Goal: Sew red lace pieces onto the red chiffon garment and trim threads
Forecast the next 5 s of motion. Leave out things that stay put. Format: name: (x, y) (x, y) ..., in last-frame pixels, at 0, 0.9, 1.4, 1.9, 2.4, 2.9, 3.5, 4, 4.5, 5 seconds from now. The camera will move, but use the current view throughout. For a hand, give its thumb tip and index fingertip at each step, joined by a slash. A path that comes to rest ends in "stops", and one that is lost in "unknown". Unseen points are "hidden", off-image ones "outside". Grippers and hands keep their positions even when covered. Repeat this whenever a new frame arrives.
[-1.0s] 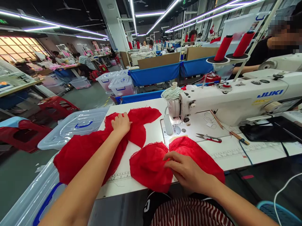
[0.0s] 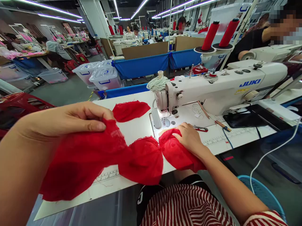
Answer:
red lace cup piece: (143, 161) hidden hidden hidden hidden hidden (130, 172) (142, 164) stops
red lace cup piece: (179, 153) (181, 155) (179, 157) (177, 162) (151, 189) hidden hidden hidden hidden hidden
red lace cup piece: (90, 154) (140, 166) (140, 168) (140, 173) (133, 184) (96, 214) (66, 164) hidden hidden hidden
red lace cup piece: (131, 110) (131, 110) (131, 110) (131, 110) (131, 110) (131, 110) (131, 110) (131, 110) (132, 111) (115, 103)
left hand: (110, 123)/(105, 125) (150, 135)/(152, 137) (155, 141)/(158, 144) (157, 149)/(162, 152) (139, 168)/(148, 173) (82, 217)/(102, 202) (56, 134)/(66, 134) (76, 124)/(83, 121) (123, 110)/(122, 107) (109, 86)/(108, 82)
right hand: (176, 133)/(177, 133) (170, 135)/(174, 132) (163, 137)/(165, 136) (159, 143)/(161, 142) (148, 175)/(150, 184) (123, 169)/(126, 170) (140, 158)/(141, 156) (162, 145)/(159, 145) (161, 145)/(158, 149) (161, 147)/(158, 150)

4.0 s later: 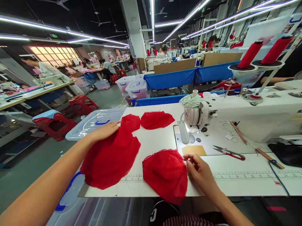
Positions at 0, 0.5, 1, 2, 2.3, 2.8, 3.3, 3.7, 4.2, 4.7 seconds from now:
red lace cup piece: (157, 120) (159, 120) (150, 112) (210, 181) (209, 181) (208, 179) (207, 178) (212, 179) stops
red lace cup piece: hidden hidden hidden (153, 122) (153, 122) (153, 122) (151, 122) (142, 123) (176, 158) (156, 192)
left hand: (118, 125)/(122, 122) (152, 118)/(150, 115) (148, 98)/(148, 95) (174, 150)/(174, 152) (174, 148)/(175, 151) (161, 129)/(162, 130) (146, 116)/(144, 114) (141, 109)/(141, 103) (163, 139)/(158, 137) (166, 159)/(178, 154)
right hand: (188, 161)/(184, 160) (186, 160)/(183, 164) (186, 163)/(183, 165) (201, 153)/(193, 153) (200, 150)/(193, 149) (197, 149)/(194, 147) (201, 146)/(198, 142) (207, 155)/(204, 158) (187, 151)/(186, 156) (171, 223)/(172, 216)

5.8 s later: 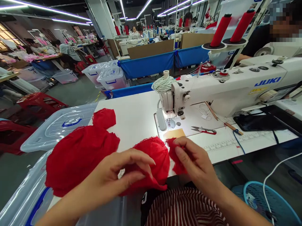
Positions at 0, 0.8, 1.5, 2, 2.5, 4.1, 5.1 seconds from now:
red lace cup piece: (155, 154) (155, 154) (149, 163) (148, 165) (147, 163) (147, 158) (164, 184)
red lace cup piece: (142, 179) outside hidden hidden hidden hidden hidden
red lace cup piece: (104, 119) (104, 119) (102, 120) (105, 121) hidden (159, 176) (166, 188)
left hand: (143, 170)/(151, 165) (26, 171)/(44, 173) (101, 110)/(99, 110) (91, 99)/(92, 100) unknown
right hand: (177, 147)/(172, 150) (113, 205)/(114, 204) (168, 147)/(165, 149) (167, 148)/(164, 150) (167, 149)/(164, 152) (173, 171)/(164, 169) (153, 172)/(149, 168)

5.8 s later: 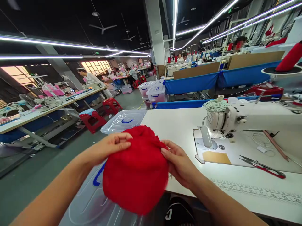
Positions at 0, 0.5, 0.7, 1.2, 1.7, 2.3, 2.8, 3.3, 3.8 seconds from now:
stack of red fabric pieces: (136, 168) (152, 162) (173, 168) (180, 166) (180, 164) (180, 164) (186, 161) (181, 165) (191, 163)
left hand: (133, 143)/(132, 145) (152, 142)/(156, 138) (167, 143)/(168, 137) (188, 141)/(192, 140) (186, 138)/(188, 139) (183, 137)/(185, 137) (183, 145)/(184, 139) (191, 147)/(196, 149) (215, 145)/(211, 148)
right hand: (162, 148)/(160, 145) (171, 171)/(173, 159) (200, 155)/(198, 152) (201, 155)/(199, 156) (202, 157)/(195, 158) (205, 160)/(202, 158) (202, 152)/(202, 154) (199, 148)/(194, 147) (216, 143)/(215, 150)

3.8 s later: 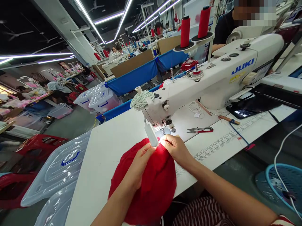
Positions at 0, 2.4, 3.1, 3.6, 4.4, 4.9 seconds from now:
stack of red fabric pieces: (146, 182) (138, 176) (145, 183) (150, 178) (148, 176) (142, 175)
left hand: (159, 147)/(159, 149) (48, 191)/(72, 168) (151, 149)/(153, 153) (152, 141)/(151, 149) (144, 143)/(146, 149) (111, 180)/(117, 177)
right hand: (162, 140)/(163, 149) (139, 200)/(125, 188) (157, 150)/(154, 151) (160, 157)/(166, 160) (161, 158)/(164, 159) (154, 196)/(154, 204)

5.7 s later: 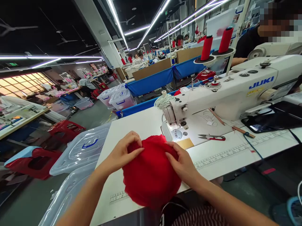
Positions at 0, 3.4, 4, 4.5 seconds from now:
stack of red fabric pieces: (151, 171) (143, 202) outside outside
left hand: (145, 149)/(141, 151) outside/(132, 198) unknown

